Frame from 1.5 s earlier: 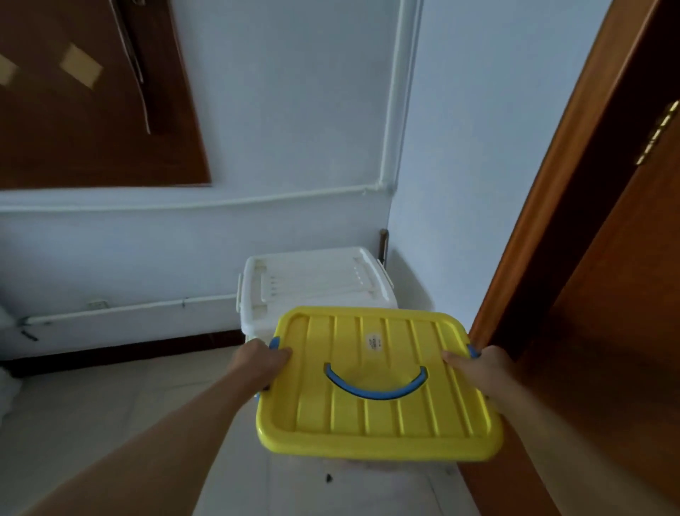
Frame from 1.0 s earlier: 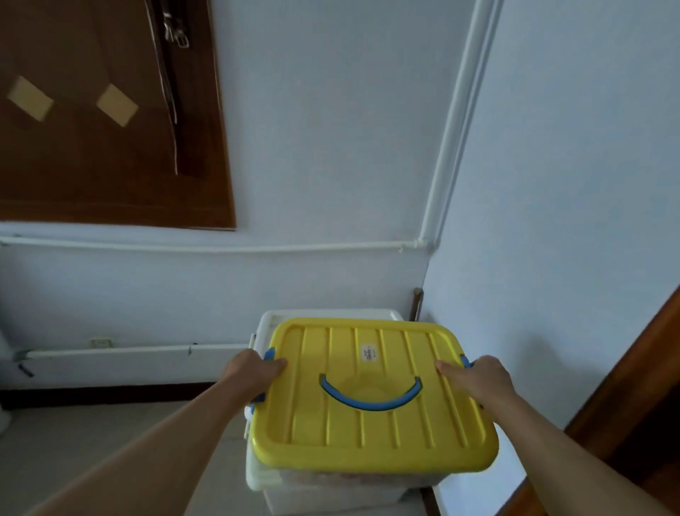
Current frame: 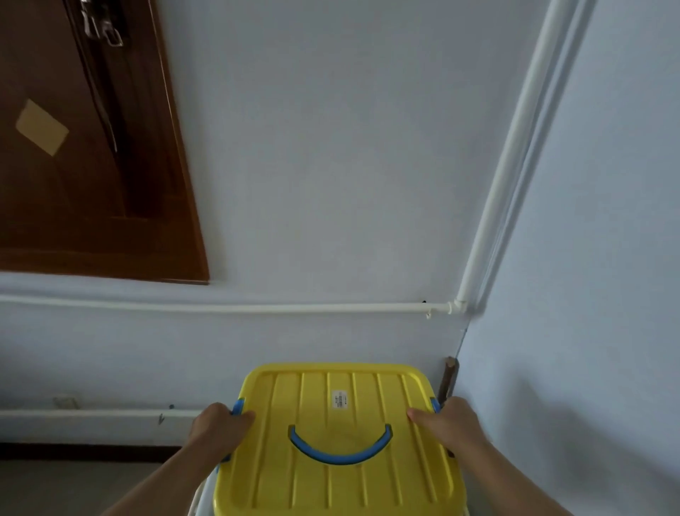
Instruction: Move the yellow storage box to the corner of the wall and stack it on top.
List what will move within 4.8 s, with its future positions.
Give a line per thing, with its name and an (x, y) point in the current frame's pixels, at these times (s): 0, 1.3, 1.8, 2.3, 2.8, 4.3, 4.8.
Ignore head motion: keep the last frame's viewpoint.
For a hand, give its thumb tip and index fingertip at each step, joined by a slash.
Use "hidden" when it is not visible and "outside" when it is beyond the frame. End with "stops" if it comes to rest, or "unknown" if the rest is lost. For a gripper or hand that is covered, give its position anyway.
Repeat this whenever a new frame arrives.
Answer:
yellow-lidded storage box with blue handle: (340, 442) (337, 461) (336, 447) (337, 443) (335, 448) (340, 438) (340, 438)
left hand: (247, 408)/(234, 430) (254, 421)/(243, 432) (278, 459)/(260, 426) (266, 498)/(285, 469) (261, 504)/(281, 480) outside/(226, 492) outside
right hand: (406, 405)/(433, 415) (388, 421)/(408, 430) (374, 485)/(389, 429) (391, 515)/(375, 465) outside/(389, 511) outside/(377, 478) outside

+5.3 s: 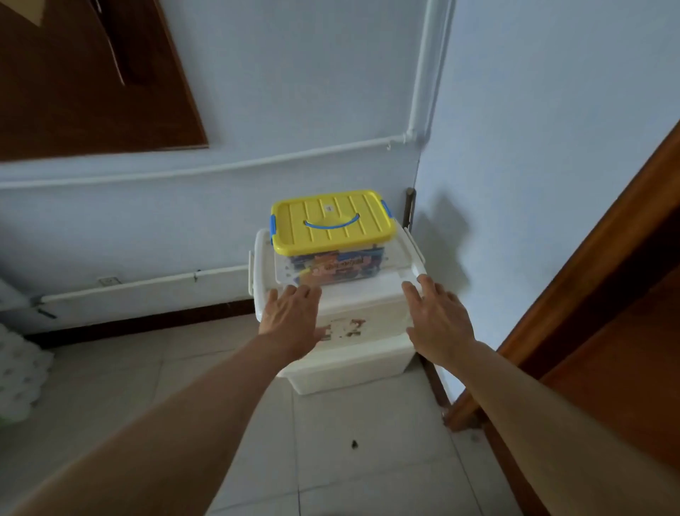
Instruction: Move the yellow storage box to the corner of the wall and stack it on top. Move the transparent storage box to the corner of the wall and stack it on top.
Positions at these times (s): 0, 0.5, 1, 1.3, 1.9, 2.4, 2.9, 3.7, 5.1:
transparent storage box with green handle: hidden outside outside outside outside outside outside outside (387, 244)
left hand: (326, 325)/(317, 285) (430, 462)/(425, 405) outside outside outside outside outside outside (310, 218)/(293, 218)
right hand: (412, 322)/(406, 281) (518, 488)/(518, 432) outside outside outside outside outside outside (466, 207)/(469, 201)

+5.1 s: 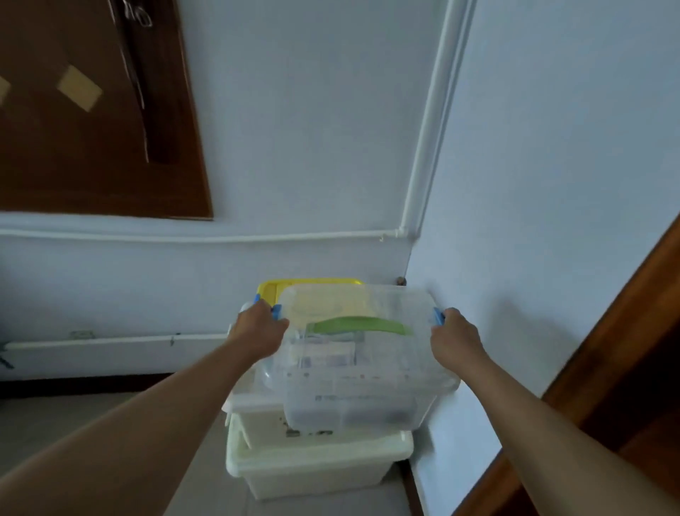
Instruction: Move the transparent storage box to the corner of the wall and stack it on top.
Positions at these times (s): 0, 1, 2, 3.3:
transparent storage box with green handle: (358, 352) (312, 267) (314, 266) (313, 261)
left hand: (284, 316)/(268, 312) (262, 247)/(253, 247) (265, 250)/(251, 244) (299, 267)/(286, 252)
right hand: (438, 325)/(443, 317) (364, 250)/(370, 249) (357, 252)/(370, 243) (326, 270)/(337, 247)

